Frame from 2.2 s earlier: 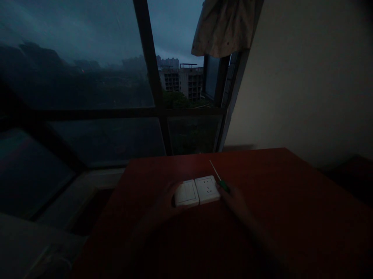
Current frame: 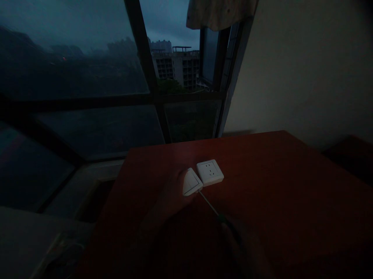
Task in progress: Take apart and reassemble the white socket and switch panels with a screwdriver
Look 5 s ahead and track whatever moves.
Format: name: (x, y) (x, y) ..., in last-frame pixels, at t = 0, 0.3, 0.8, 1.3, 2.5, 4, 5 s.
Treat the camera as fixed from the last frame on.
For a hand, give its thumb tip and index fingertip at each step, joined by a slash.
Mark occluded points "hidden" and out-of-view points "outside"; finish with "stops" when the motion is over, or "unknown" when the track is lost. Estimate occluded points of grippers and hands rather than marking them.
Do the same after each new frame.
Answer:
green-handled screwdriver: (220, 218) (219, 216) (218, 211) (222, 191) (220, 193) hidden (230, 200)
switch base with dark inner plate: (191, 183) (190, 182) (197, 188) (195, 189) (195, 189) (197, 198) (194, 198)
white square switch frame: (191, 182) (190, 181) (196, 186) (166, 173) (172, 177) stops
white switch rocker: (194, 181) (193, 180) (200, 186) (199, 185) (199, 185) (199, 195) (175, 181)
white switch rocker: (188, 184) (186, 183) (193, 188) (191, 188) (191, 188) (193, 197) (190, 197)
left hand: (196, 192)/(190, 170) (195, 192)/(189, 169) (201, 201)/(197, 173) (172, 177)/(165, 162) (174, 182)/(174, 166) (203, 207)/(200, 184) (180, 187)/(177, 172)
right hand: (224, 227)/(219, 217) (222, 224)/(218, 215) (221, 219)/(218, 209) (226, 197)/(222, 192) (223, 198)/(219, 192) unknown

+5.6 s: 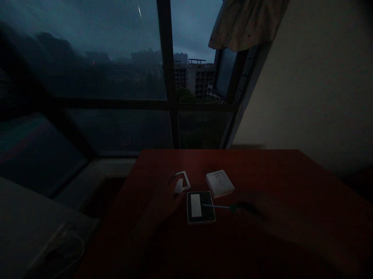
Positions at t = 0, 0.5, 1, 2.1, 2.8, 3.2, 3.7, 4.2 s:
green-handled screwdriver: (233, 208) (229, 203) (234, 217) (240, 194) (234, 198) (231, 197) (220, 191) (218, 189)
white switch rocker: (196, 205) (195, 205) (191, 195) (177, 184) stops
left hand: (182, 191)/(184, 176) (197, 222)/(202, 193) (194, 205)/(194, 184) (204, 224)/(203, 192) (206, 224)/(205, 194) stops
right hand: (240, 211)/(233, 209) (232, 203)/(228, 205) (240, 215)/(237, 222) (256, 191)/(255, 188) (242, 190)/(242, 189) (237, 188)/(238, 187) (223, 183)/(220, 183) (219, 179)/(213, 174)

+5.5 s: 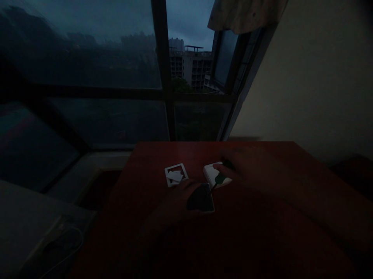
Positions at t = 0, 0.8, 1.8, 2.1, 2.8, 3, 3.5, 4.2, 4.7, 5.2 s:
left hand: (203, 216)/(205, 185) (202, 216)/(205, 185) (202, 216)/(205, 185) (202, 215)/(204, 185) (203, 216)/(205, 185) (203, 217)/(205, 185) (202, 216)/(205, 185) (203, 216)/(205, 185) (202, 216)/(205, 185) (205, 198)/(207, 193)
right hand: (220, 166)/(224, 163) (221, 172)/(203, 155) (221, 172)/(219, 165) (220, 171)/(225, 168) (224, 177)/(222, 172) (226, 184)/(216, 179) (225, 182)/(206, 171) (229, 182)/(213, 169) (224, 182)/(211, 167) (235, 181)/(220, 169)

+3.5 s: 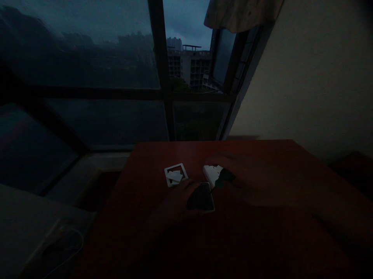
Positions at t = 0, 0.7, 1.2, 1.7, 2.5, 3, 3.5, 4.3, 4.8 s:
green-handled screwdriver: (220, 182) (222, 180) (224, 177) (225, 181) (241, 193) (240, 193) (242, 195) (237, 183) (217, 182)
left hand: (203, 215)/(205, 184) (203, 216)/(205, 185) (203, 215)/(205, 184) (205, 198)/(208, 192) (207, 194)/(208, 193) (205, 192)/(205, 193) (164, 199)/(166, 197) (182, 207)/(182, 186) (195, 209)/(192, 183)
right hand: (225, 181)/(206, 170) (229, 181)/(213, 169) (224, 181)/(210, 167) (235, 180)/(220, 168) (256, 190)/(251, 181) (255, 190)/(249, 181) (257, 191)/(252, 182) (252, 173)/(249, 168) (225, 176)/(223, 171)

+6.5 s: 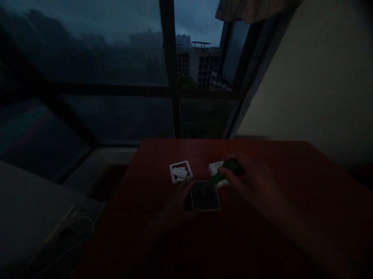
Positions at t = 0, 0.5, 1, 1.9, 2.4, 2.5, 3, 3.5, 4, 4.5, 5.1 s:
green-handled screwdriver: (217, 179) (213, 179) (202, 175) (203, 174) (200, 177) (200, 171) (201, 172) (202, 173) (201, 172) (202, 171) (204, 174)
right hand: (223, 169)/(224, 163) (217, 173)/(218, 167) (197, 168)/(202, 171) (204, 172)/(189, 159) (199, 183)/(187, 170) (193, 172)/(194, 163) (192, 168)/(198, 163) (198, 167)/(195, 160) (202, 180)/(190, 164) (198, 176)/(198, 167) (207, 179)/(195, 167)

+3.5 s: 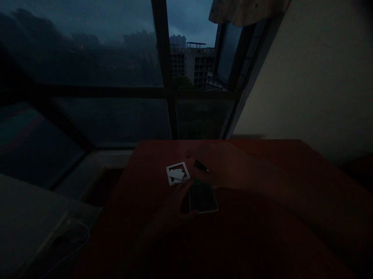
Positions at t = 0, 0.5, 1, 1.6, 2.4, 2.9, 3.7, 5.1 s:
green-handled screwdriver: (198, 175) (197, 174) (198, 173) (199, 175) (198, 173) (198, 177) (203, 174) (228, 184)
left hand: (194, 211)/(193, 182) (194, 211)/(192, 181) (194, 210)/(193, 181) (194, 211)/(194, 180) (194, 210)/(194, 180) (195, 210)/(194, 180) (191, 201)/(191, 182) (189, 198)/(190, 195)
right hand: (194, 169)/(191, 162) (198, 182)/(186, 166) (193, 178)/(194, 169) (203, 180)/(191, 170) (198, 173)/(195, 166) (201, 187)/(183, 167) (206, 175)/(195, 166) (238, 182)/(230, 171)

